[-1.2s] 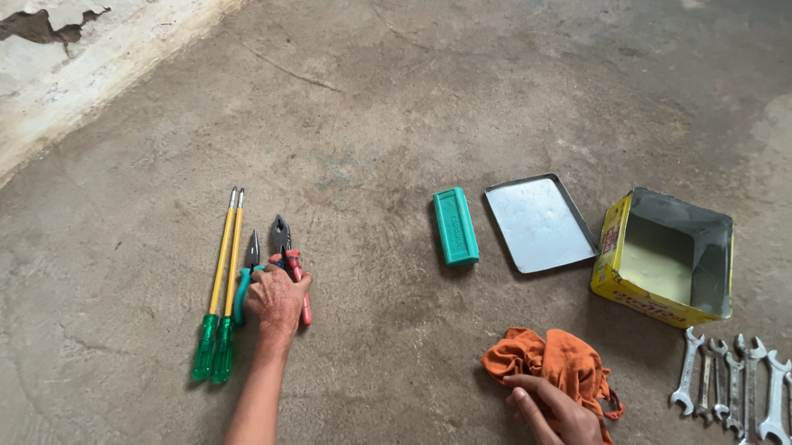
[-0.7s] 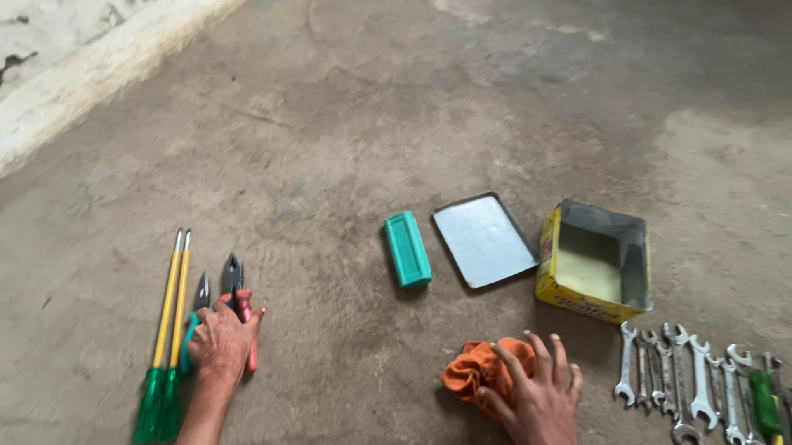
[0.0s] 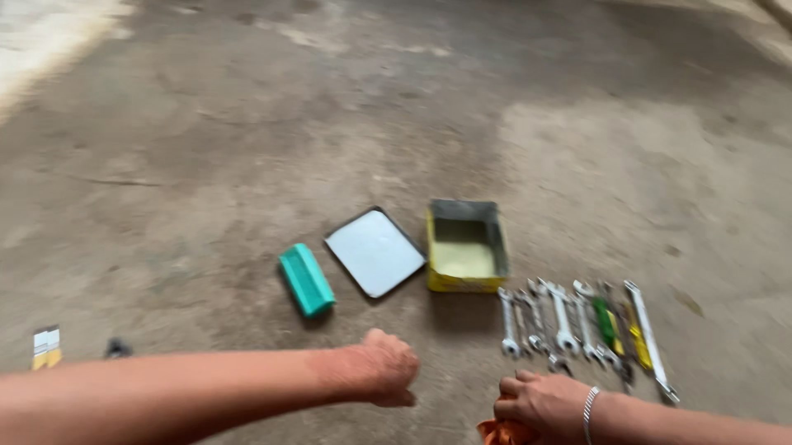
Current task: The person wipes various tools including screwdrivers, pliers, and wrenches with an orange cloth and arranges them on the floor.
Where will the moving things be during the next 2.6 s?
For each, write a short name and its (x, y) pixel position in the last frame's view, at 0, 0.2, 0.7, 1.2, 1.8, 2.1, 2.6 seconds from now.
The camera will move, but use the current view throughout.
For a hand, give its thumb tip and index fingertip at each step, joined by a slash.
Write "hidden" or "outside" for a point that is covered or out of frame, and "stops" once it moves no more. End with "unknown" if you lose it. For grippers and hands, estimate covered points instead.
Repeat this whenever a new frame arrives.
orange cloth: (514, 431) (552, 436) (576, 422) stops
yellow tin box: (467, 247) (467, 247) (467, 247) (465, 281) (405, 361) (403, 367) (394, 376)
left hand: (411, 406)/(392, 382) (470, 408)/(466, 374) (442, 276)/(455, 268) (415, 330)/(426, 325) (363, 429)/(372, 423) (381, 416)/(380, 389) (323, 296)/(287, 273)
right hand: (530, 441)/(507, 415) outside/(537, 419) (602, 412)/(601, 381) (544, 325)/(546, 313) (451, 367)/(447, 348) (444, 348)/(449, 338) (430, 259)/(434, 255)

